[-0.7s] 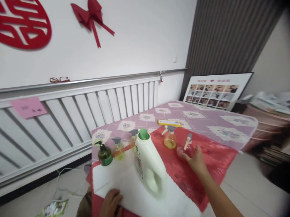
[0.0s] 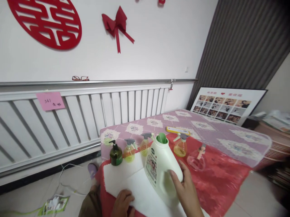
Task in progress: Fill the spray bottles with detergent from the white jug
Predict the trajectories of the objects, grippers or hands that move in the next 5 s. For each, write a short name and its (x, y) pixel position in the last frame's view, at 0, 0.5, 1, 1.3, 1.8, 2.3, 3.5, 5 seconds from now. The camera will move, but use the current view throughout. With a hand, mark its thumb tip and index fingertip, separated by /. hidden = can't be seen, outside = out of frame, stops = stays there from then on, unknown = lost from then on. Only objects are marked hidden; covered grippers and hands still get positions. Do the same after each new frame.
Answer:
white detergent jug: (163, 169) (162, 170) (161, 169) (161, 167) (162, 166) (162, 167) (158, 164) (158, 164)
yellow-green spray bottle body: (145, 148) (145, 148) (145, 151) (146, 143) (134, 150) (129, 188) hidden (134, 185)
grey and pale green trigger spray head: (147, 136) (147, 136) (150, 136) (148, 131) (126, 132) (129, 166) (134, 173) (135, 176)
left hand: (128, 207)/(134, 199) (140, 147)/(142, 141) (151, 138)/(149, 135) (150, 133)/(147, 131) (126, 136)/(125, 134) (129, 171)/(129, 167) unknown
right hand: (172, 169)/(179, 161) (171, 175)/(175, 173) (173, 177)/(174, 175) (173, 177)/(174, 175) (171, 176)/(174, 174) (170, 175)/(174, 173) (129, 181)/(134, 174) (134, 179)/(133, 169)

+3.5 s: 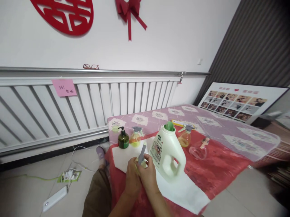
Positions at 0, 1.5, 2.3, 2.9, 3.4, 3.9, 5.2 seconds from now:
white detergent jug: (168, 152) (168, 152) (168, 152) (168, 152) (168, 152) (168, 152) (194, 180)
grey and pale green trigger spray head: (142, 155) (144, 157) (139, 131) (122, 155) stops
right hand: (138, 160)/(142, 155) (142, 159)/(141, 151) (136, 132)/(135, 128) (122, 153)/(123, 150) (125, 144)/(124, 140) unknown

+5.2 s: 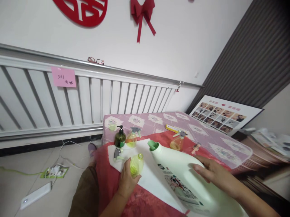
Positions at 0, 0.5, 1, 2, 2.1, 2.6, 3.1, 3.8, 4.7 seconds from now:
white detergent jug: (190, 181) (191, 179) (192, 179) (193, 177) (193, 176) (193, 175) (192, 173) stops
right hand: (191, 165)/(189, 168) (183, 159)/(187, 164) (182, 151)/(187, 155) (178, 159)/(183, 161) (178, 158)/(183, 161) (177, 158)/(184, 161) (176, 156)/(184, 160) stops

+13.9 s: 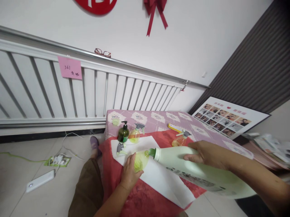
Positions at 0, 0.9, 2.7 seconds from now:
white detergent jug: (200, 170) (200, 170) (192, 172)

